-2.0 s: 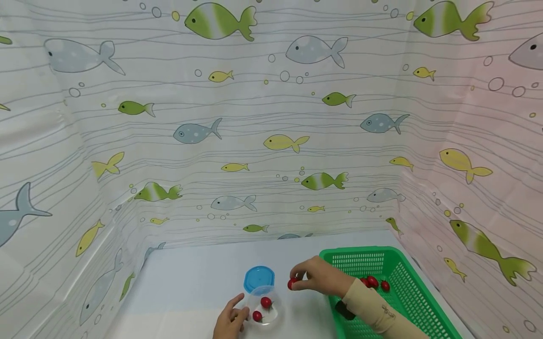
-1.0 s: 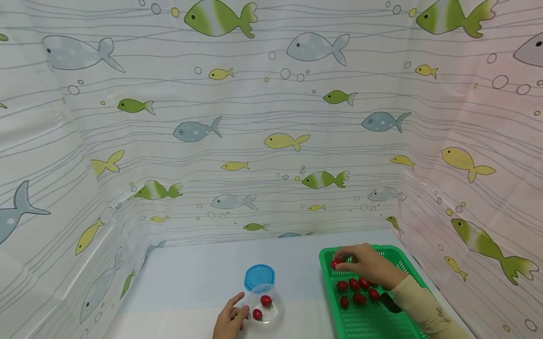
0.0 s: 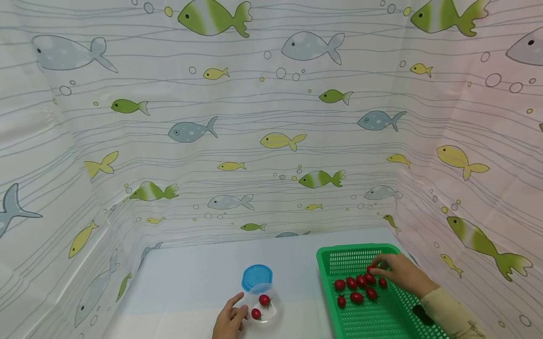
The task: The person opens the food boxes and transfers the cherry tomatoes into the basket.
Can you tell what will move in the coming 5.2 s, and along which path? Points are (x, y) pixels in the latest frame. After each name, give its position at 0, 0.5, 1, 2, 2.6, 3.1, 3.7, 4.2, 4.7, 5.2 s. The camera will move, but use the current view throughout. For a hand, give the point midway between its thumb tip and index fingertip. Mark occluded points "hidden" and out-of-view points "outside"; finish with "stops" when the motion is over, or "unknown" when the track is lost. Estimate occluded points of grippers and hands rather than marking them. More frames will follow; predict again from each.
red cherry tomato: (372, 270) (382, 282) (378, 287) stops
right hand: (366, 273) (374, 283) (373, 290) (363, 278) (351, 270) (330, 266) (312, 265) (296, 267) (282, 271) (269, 279)

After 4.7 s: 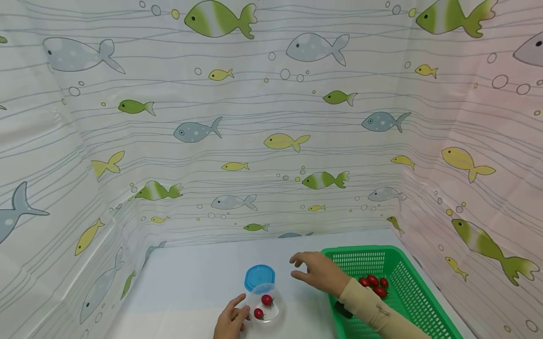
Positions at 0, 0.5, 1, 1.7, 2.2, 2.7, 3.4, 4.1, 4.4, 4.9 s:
red cherry tomato: (267, 300) (267, 300) (267, 300) (266, 300) (269, 304) (270, 303) (272, 288) (290, 276) (299, 271) (319, 271)
right hand: (285, 272) (271, 279) (262, 293) (259, 308) (261, 313) (259, 310) (261, 296) (279, 281) (289, 276) (309, 274)

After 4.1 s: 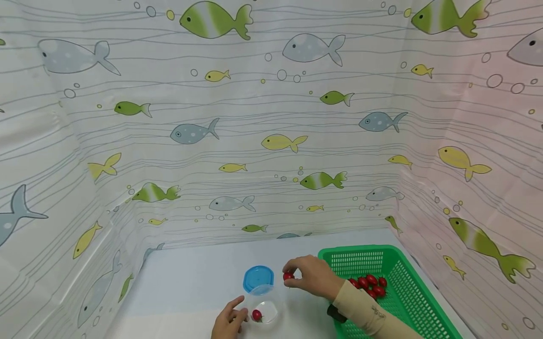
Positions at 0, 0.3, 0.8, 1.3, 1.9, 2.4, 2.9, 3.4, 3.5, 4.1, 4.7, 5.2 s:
red cherry tomato: (288, 277) (298, 271) (317, 271) (336, 274) (345, 293) (347, 307) (349, 314) stops
right hand: (278, 282) (288, 276) (308, 275) (327, 277) (337, 296) (339, 314) (342, 319) (341, 310) (340, 306) (327, 291) (314, 285) (292, 287)

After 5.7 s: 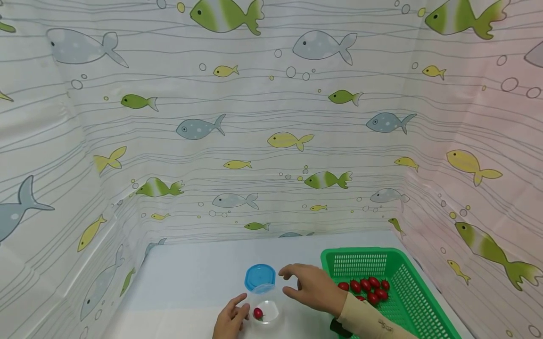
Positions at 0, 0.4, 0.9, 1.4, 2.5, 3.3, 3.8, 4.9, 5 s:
red cherry tomato: (258, 314) (258, 314) (258, 314) (258, 314) (259, 313) (258, 305) (265, 297) (302, 286) (307, 288)
right hand: (275, 285) (262, 284) (253, 296) (247, 308) (252, 320) (249, 311) (256, 303) (294, 292) (299, 294)

